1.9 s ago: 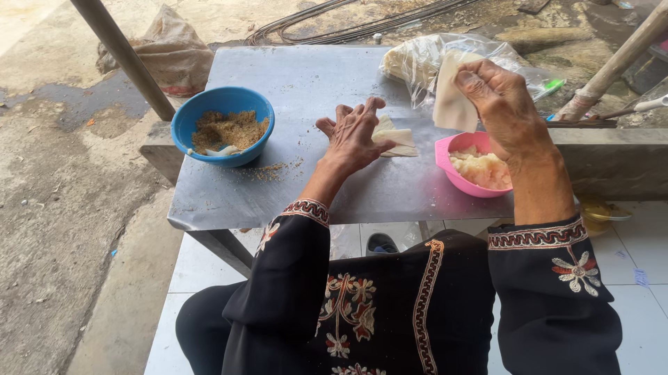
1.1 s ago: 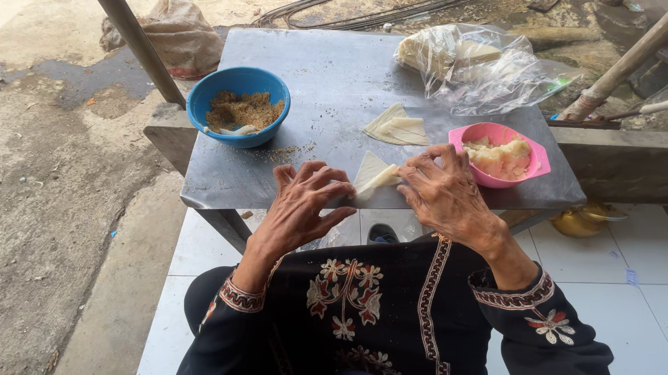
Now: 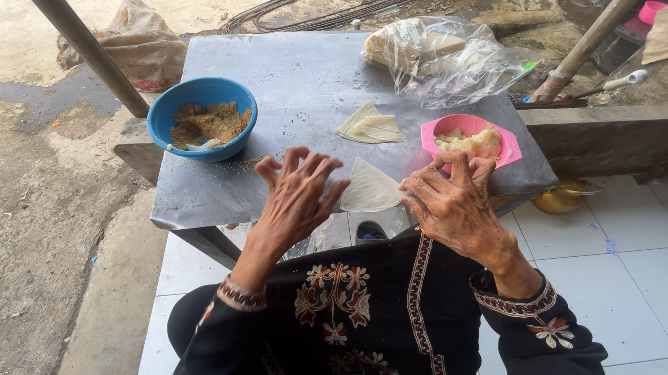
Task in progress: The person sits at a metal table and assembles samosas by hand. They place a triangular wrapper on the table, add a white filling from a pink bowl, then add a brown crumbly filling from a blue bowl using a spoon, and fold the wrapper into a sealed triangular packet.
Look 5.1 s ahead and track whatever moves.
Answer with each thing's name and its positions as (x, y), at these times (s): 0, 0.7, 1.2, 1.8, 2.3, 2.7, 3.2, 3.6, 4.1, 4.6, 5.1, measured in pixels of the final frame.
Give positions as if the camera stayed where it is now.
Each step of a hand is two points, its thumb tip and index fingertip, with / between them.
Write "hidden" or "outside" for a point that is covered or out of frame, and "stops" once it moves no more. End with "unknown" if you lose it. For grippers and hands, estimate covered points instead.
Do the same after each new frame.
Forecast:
left hand: (348, 187)/(340, 169) (351, 153)/(359, 140) (358, 215)/(363, 199) (356, 221)/(356, 207) (353, 220)/(354, 210) (351, 221)/(354, 210) (350, 221)/(354, 210) (353, 220)/(356, 210) (354, 217)/(357, 206) (349, 218)/(350, 208) (348, 220)/(352, 210)
right hand: (405, 202)/(404, 187) (496, 182)/(489, 176) (480, 180)/(470, 173) (430, 186)/(415, 172) (382, 174)/(363, 159) (392, 176)/(367, 158) (383, 178)/(368, 166) (482, 174)/(472, 159) (473, 182)/(479, 168) (407, 185)/(386, 170) (396, 184)/(377, 171)

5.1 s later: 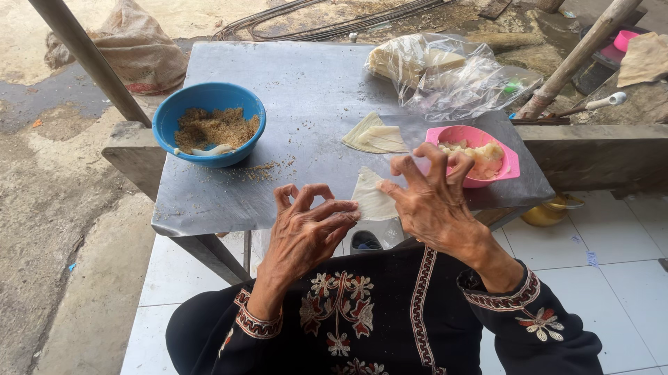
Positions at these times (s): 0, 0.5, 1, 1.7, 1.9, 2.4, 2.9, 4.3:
white plastic spoon: (210, 151) (210, 151) (210, 151) (210, 151) (203, 149) (221, 134) (259, 111) (413, 191)
left hand: (352, 229)/(357, 220) (349, 230)/(355, 222) (348, 227)/(354, 219) (344, 231)/(349, 202) (342, 234)/(345, 207) (294, 209)/(286, 192) (222, 188)/(170, 162) (354, 228)/(353, 216)
right hand: (398, 194)/(380, 182) (398, 198)/(378, 185) (404, 202)/(405, 199) (260, 162)/(243, 130) (208, 158)/(194, 141) (218, 114)/(239, 122) (278, 88)/(280, 103) (445, 193)/(451, 186)

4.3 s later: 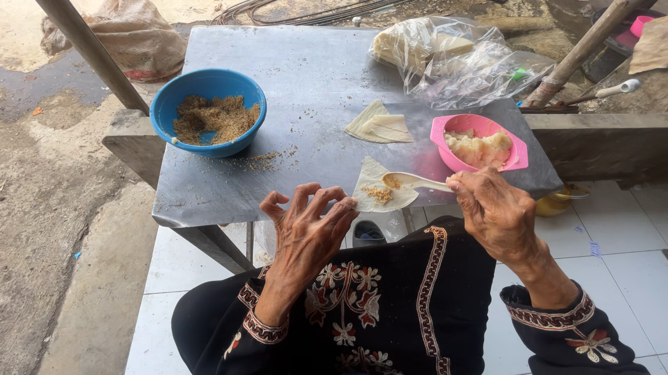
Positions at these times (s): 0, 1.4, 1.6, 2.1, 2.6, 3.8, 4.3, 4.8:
white plastic spoon: (416, 182) (222, 136) stops
left hand: (356, 220)/(354, 207) (354, 205)/(346, 191) (348, 204)/(344, 201) (361, 211)/(342, 204) (364, 208)/(346, 200) (360, 206)/(358, 203) (385, 209)/(388, 196) (381, 214)/(390, 202)
right hand: (450, 185)/(457, 177) (275, 151)/(252, 117) (407, 173)/(404, 164) (413, 195)/(418, 191) (404, 201)/(404, 191) (397, 207)/(401, 195) (399, 208)/(403, 192) (391, 221)/(392, 190)

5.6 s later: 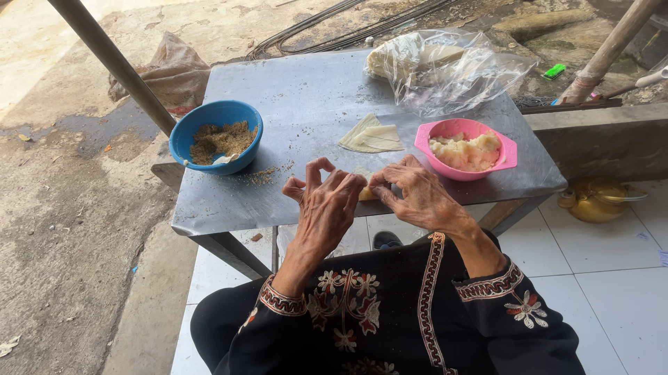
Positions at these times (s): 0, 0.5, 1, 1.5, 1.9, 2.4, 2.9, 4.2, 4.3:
triangular pastry wrapper: (364, 187) (366, 182) (365, 184) (365, 184) (362, 182) (364, 182) (361, 179) (349, 156) (351, 159)
left hand: (360, 190)/(365, 183) (360, 201)/(361, 192) (360, 199)/(362, 193) (360, 198)/(362, 189) (359, 193)/(360, 183) (358, 191)/(357, 186) (356, 188)/(356, 178) (299, 230)/(271, 208) (286, 239)/(250, 225)
right hand: (374, 194)/(373, 182) (375, 190)/(374, 182) (377, 199)/(373, 189) (372, 188)/(371, 183) (370, 192)/(366, 183) (371, 185)/(366, 176) (368, 184)/(365, 176) (359, 168)/(342, 134) (356, 167)/(343, 140)

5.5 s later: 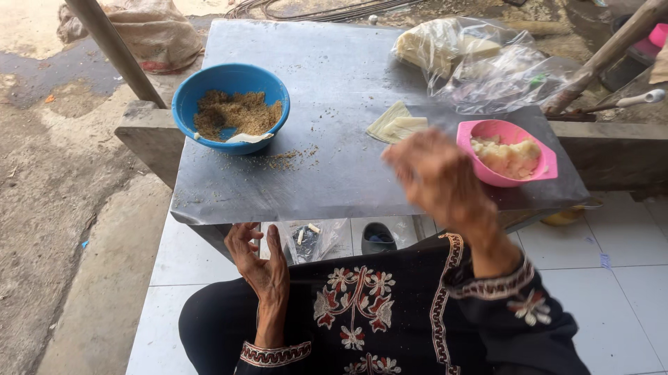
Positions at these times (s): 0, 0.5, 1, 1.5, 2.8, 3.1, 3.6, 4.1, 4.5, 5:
triangular pastry wrapper: (404, 128) (392, 130) (406, 116) (420, 195) (363, 183) stops
left hand: (275, 228)/(255, 221) (287, 240)/(274, 238) (344, 199)/(326, 182) (425, 195)/(418, 137) (339, 207)/(347, 200) (329, 205)/(337, 186) (352, 211)/(340, 177) (370, 222)/(359, 196) (365, 223)/(355, 197) (378, 234)/(362, 196)
right hand: (388, 159)/(389, 155) (403, 126)/(405, 127) (411, 110)/(411, 110) (447, 175)/(427, 175) (394, 213)/(394, 198) (485, 203)/(488, 189) (535, 194)/(534, 176) (527, 186)/(528, 181) (515, 190)/(522, 173) (470, 201)/(472, 172)

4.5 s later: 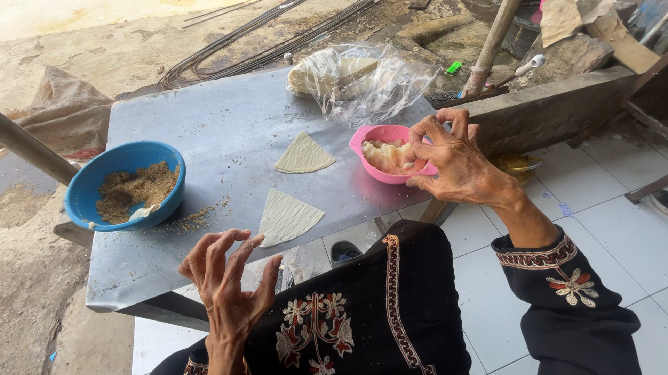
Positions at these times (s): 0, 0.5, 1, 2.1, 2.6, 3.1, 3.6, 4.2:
left hand: (280, 261)/(260, 240) (297, 268)/(268, 236) (302, 278)/(273, 237) (301, 283)/(273, 240) (300, 282)/(273, 240) stops
right hand: (413, 187)/(412, 171) (366, 213)/(356, 188) (285, 205)/(257, 187) (294, 207)/(263, 197) (293, 211)/(262, 197) (305, 211)/(283, 200) (297, 202)/(271, 198) (388, 189)/(378, 174)

